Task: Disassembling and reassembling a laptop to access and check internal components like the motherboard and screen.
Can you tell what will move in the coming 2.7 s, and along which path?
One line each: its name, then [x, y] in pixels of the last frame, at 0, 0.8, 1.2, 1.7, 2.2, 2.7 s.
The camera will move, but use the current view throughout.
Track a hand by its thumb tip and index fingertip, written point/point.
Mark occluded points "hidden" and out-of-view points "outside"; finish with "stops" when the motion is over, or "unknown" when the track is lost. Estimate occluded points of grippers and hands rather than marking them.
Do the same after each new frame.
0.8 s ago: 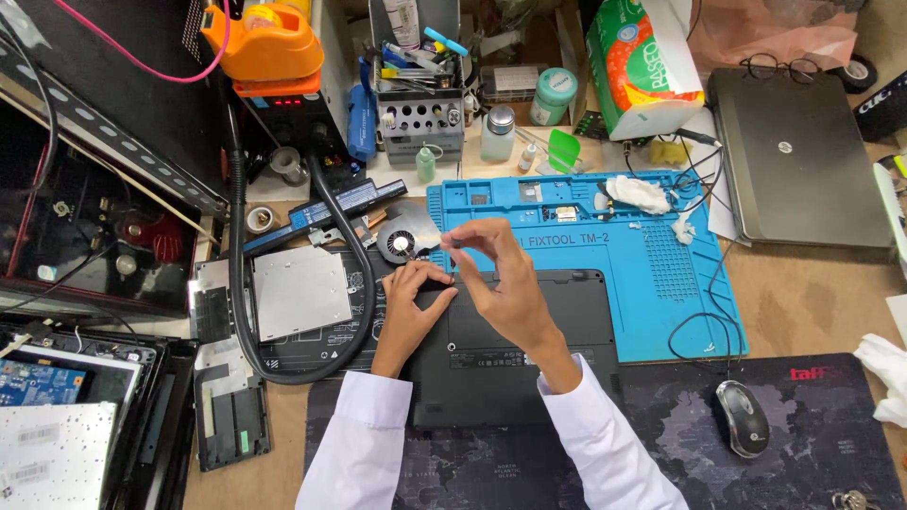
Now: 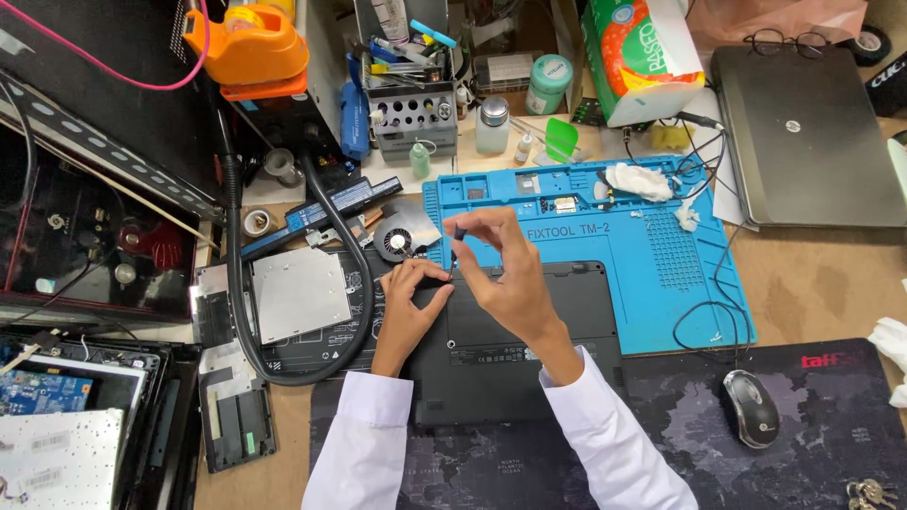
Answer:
black-handled precision screwdriver: [456, 249] [472, 243] [548, 281] [551, 288] [548, 288] [576, 283]
left hand: [451, 286]/[448, 283] [448, 283]/[444, 284] [445, 272]/[443, 280] [454, 205]/[453, 205] [457, 191]/[468, 188] [570, 296]/[588, 269]
right hand: [456, 245]/[459, 226] [484, 231]/[496, 201] [581, 259]/[605, 242] [580, 268]/[603, 245] [576, 268]/[601, 245] [577, 289]/[610, 254]

